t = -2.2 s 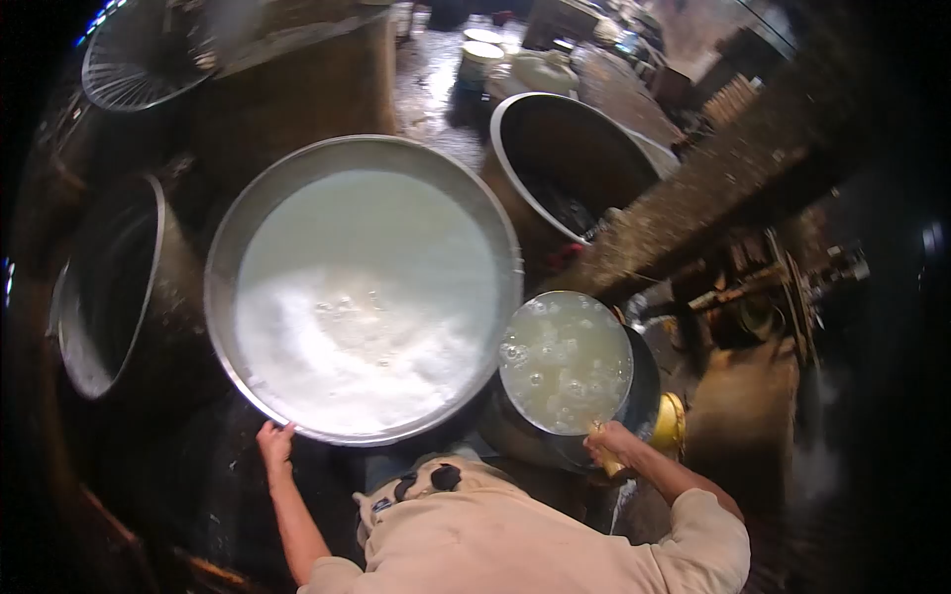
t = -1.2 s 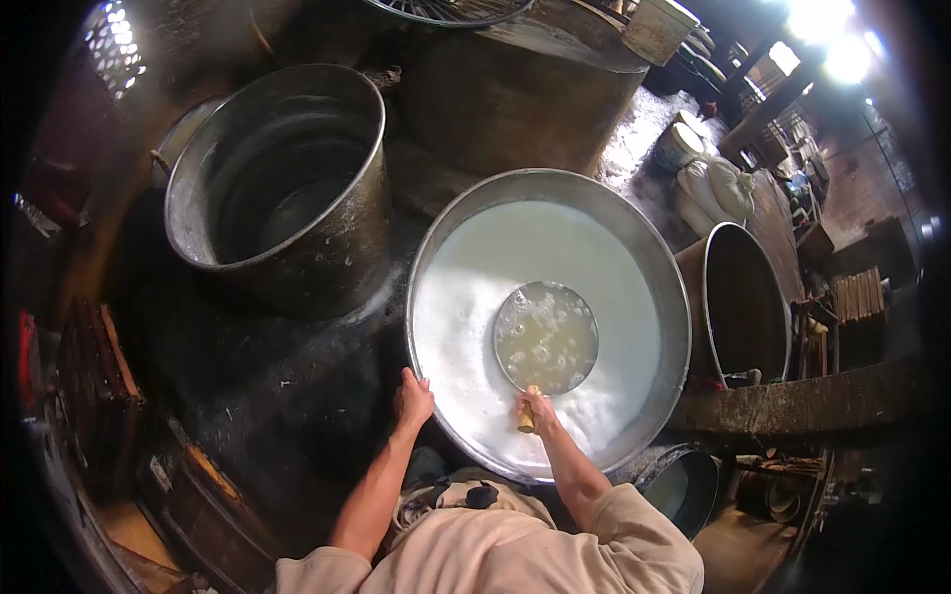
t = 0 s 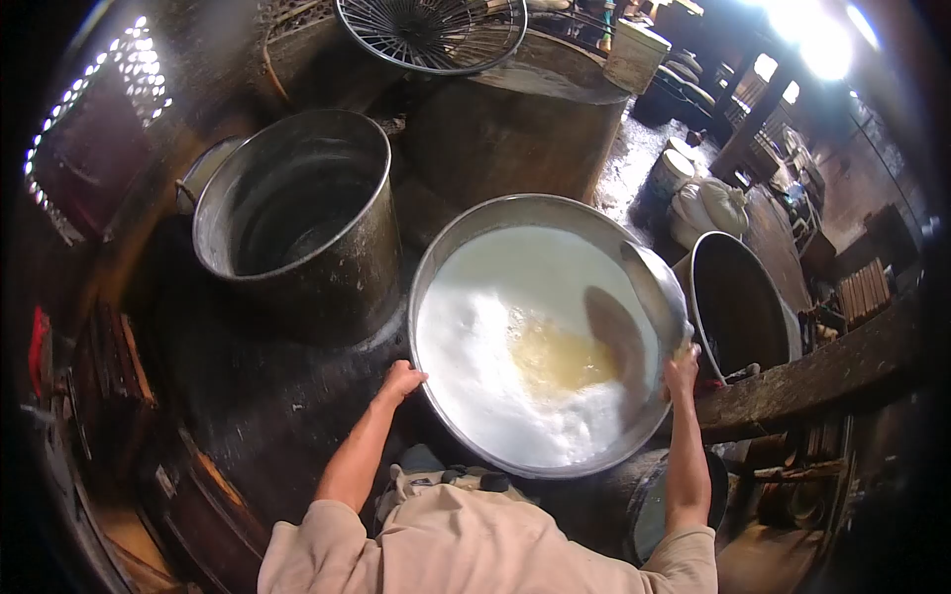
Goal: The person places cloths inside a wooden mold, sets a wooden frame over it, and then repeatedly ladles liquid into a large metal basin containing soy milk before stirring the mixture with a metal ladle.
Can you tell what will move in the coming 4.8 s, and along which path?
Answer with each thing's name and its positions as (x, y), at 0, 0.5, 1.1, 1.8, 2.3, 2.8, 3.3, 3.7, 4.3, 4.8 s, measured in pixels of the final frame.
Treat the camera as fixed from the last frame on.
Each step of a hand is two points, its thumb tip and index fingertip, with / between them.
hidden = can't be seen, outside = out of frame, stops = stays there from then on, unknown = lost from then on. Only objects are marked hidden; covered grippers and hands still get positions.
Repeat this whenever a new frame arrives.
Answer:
metal ladle with wooden handle: (654, 294) (483, 250) (502, 337) (623, 394) (597, 358) (510, 362) (475, 300) (482, 271) (526, 394) (621, 378)
left hand: (427, 373)/(415, 371) (416, 345)/(407, 338) (415, 344)/(407, 337) (417, 353)/(404, 338) (416, 353)/(403, 337) (418, 351)/(411, 338) (415, 334)/(411, 320) (414, 330)/(408, 323) (414, 331)/(406, 317) (414, 342)/(400, 324)
right hand: (673, 356)/(684, 347) (515, 279)/(521, 268) (533, 359)/(539, 355) (671, 432)/(672, 414) (624, 394)/(629, 386) (535, 408)/(541, 402) (519, 359)/(525, 338) (514, 299)/(517, 297) (554, 421)/(559, 418) (662, 423)/(667, 401)

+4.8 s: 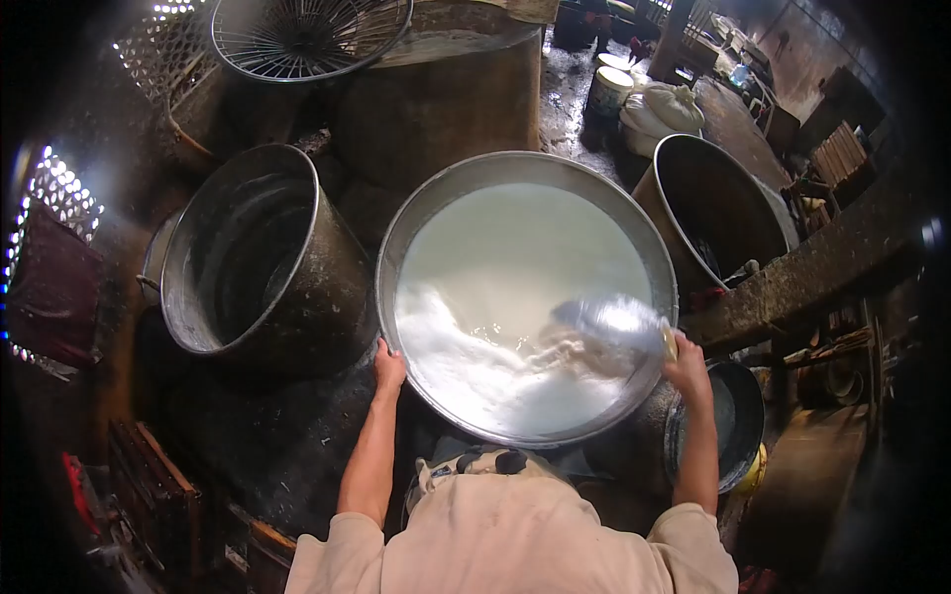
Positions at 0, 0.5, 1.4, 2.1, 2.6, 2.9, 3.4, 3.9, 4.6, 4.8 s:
metal ladle with wooden handle: (614, 324) (556, 325) (427, 256) (504, 344) (586, 365) (607, 291) (516, 337) (448, 309) (481, 327) (512, 361)
right hand: (669, 359)/(668, 334) (595, 357)/(598, 348) (483, 296)/(485, 273) (541, 362)/(545, 358) (646, 389)/(641, 367) (645, 331)/(649, 315) (553, 376)/(557, 367) (504, 356)/(507, 335) (522, 345)/(526, 344) (549, 382)/(553, 379)

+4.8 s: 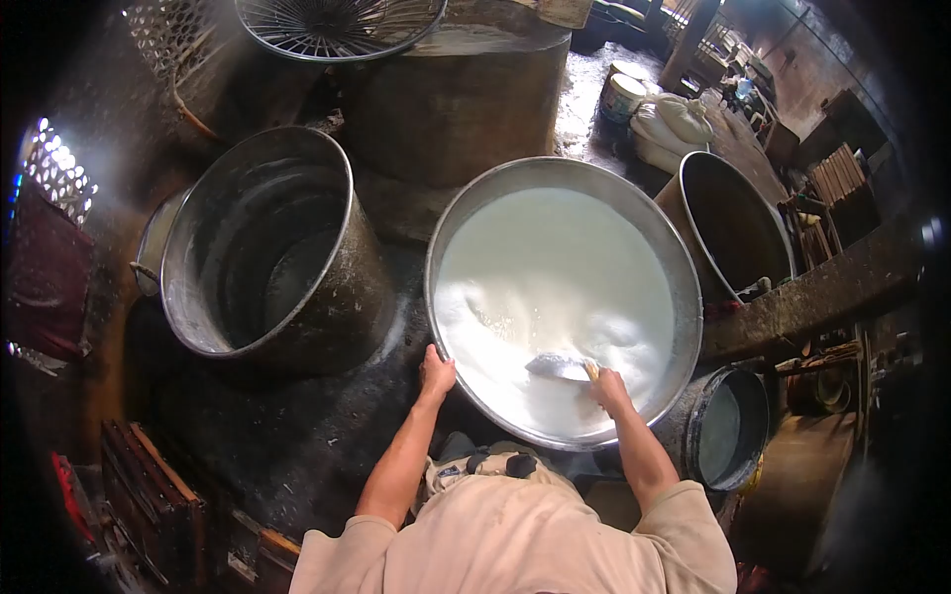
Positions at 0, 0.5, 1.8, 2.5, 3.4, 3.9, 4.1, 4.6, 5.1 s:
metal ladle with wooden handle: (559, 367) (645, 356) (505, 290) (541, 339) (634, 310) (550, 339) (525, 344) (504, 251) (527, 320)
right hand: (595, 388)/(597, 385) (697, 388)/(694, 365) (563, 339)/(564, 315) (582, 361)/(584, 359) (667, 350)/(668, 335) (584, 385)/(585, 374) (557, 396)/(560, 382) (558, 300)/(558, 280) (568, 343)/(570, 343)

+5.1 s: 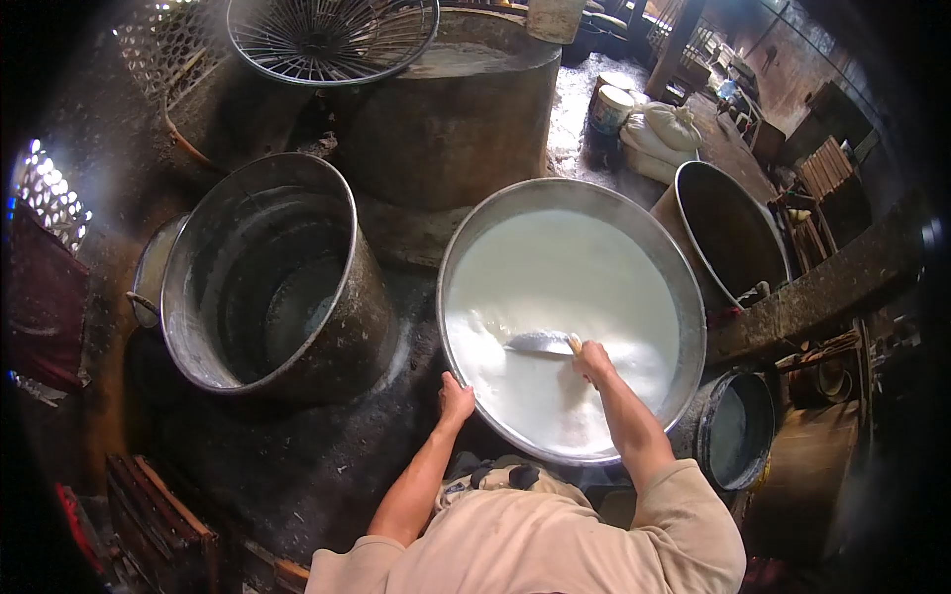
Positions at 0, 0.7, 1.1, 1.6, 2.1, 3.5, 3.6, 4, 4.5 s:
metal ladle with wooden handle: (539, 343) (649, 389) (627, 338) (547, 365) (528, 322) (661, 353) (657, 326) (594, 351) (541, 379)
right hand: (580, 363)/(582, 363) (701, 416)/(698, 392) (661, 368)/(662, 357) (583, 407)/(584, 395) (584, 376)/(584, 350) (707, 390)/(708, 365) (690, 368)/(694, 348) (629, 386)/(629, 377) (579, 427)/(583, 407)

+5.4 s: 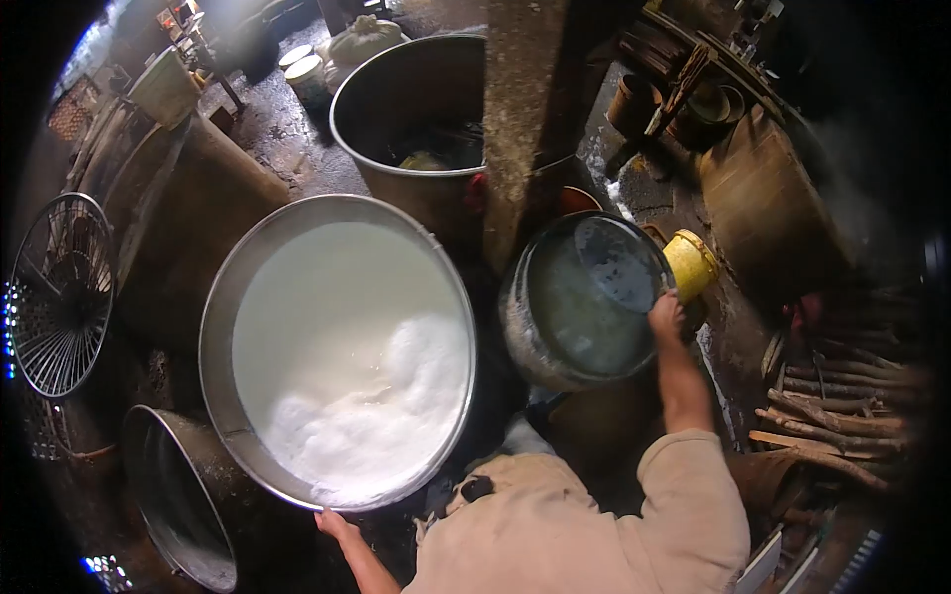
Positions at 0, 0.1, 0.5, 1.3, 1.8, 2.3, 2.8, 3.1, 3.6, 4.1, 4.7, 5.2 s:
metal ladle with wooden handle: (617, 267) (607, 266) (577, 292) (598, 274) (483, 331) (321, 398) (356, 359) (400, 269) (606, 279) (564, 291) (589, 279) (538, 307)
left hand: (323, 505)/(320, 500) (352, 506)/(348, 503) (374, 505)/(371, 504) (374, 501)/(374, 503) (371, 503)/(372, 506) (329, 503)/(328, 509) (330, 503)/(327, 509) (331, 504)/(337, 509) (372, 499)/(371, 499) stops
right hand: (663, 302)/(673, 297) (645, 309)/(654, 301) (570, 350)/(572, 350) (645, 333)/(652, 334) (561, 393)/(567, 387) (373, 448)/(375, 446) (407, 393)/(412, 392) (466, 310)/(478, 295) (652, 298)/(659, 284) (567, 342)/(568, 343) (631, 339)/(635, 337) (610, 369)/(614, 364)

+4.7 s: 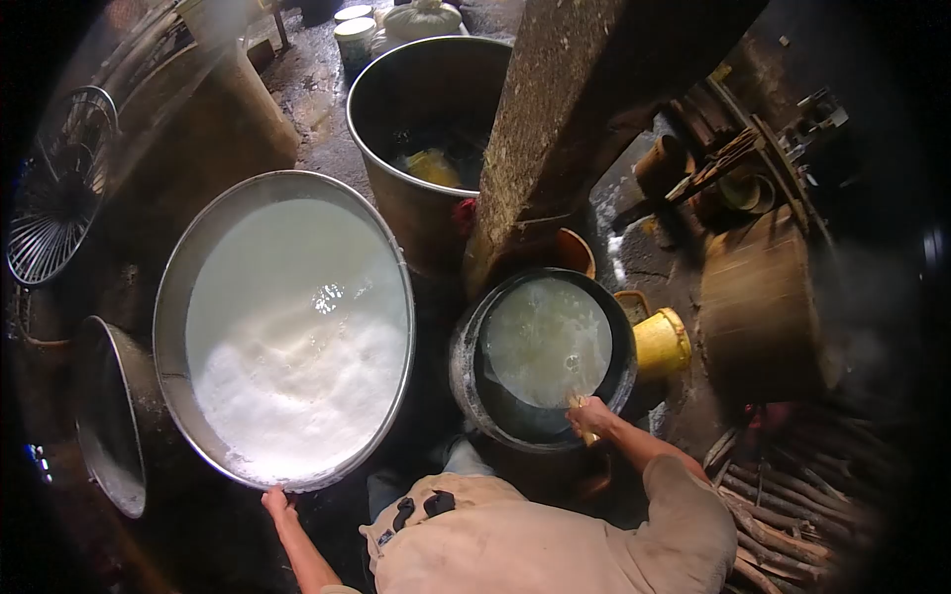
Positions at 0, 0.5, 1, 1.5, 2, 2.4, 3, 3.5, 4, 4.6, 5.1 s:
metal ladle with wooden handle: (547, 343) (475, 366) (266, 376) (264, 372) (338, 292) (572, 334) (524, 347) (534, 342) (524, 359) (274, 375) (258, 364)
left hand: (278, 484)/(275, 480) (271, 486)/(272, 488) (231, 477)/(229, 476) (229, 477)/(227, 479) (232, 475)/(229, 473) (272, 483)/(274, 484) (276, 487)/(276, 487) (278, 487)/(277, 487) (280, 484)/(279, 486) (226, 469)/(225, 473) (225, 469)/(224, 473)
right hand: (569, 416)/(573, 415) (527, 450)/(533, 447) (307, 445)/(309, 443) (301, 425)/(302, 424) (389, 348)/(402, 343) (614, 382)/(622, 380) (513, 397)/(513, 396) (548, 408)/(551, 410) (574, 437)/(578, 437) (311, 447)/(313, 447) (288, 420)/(289, 421)

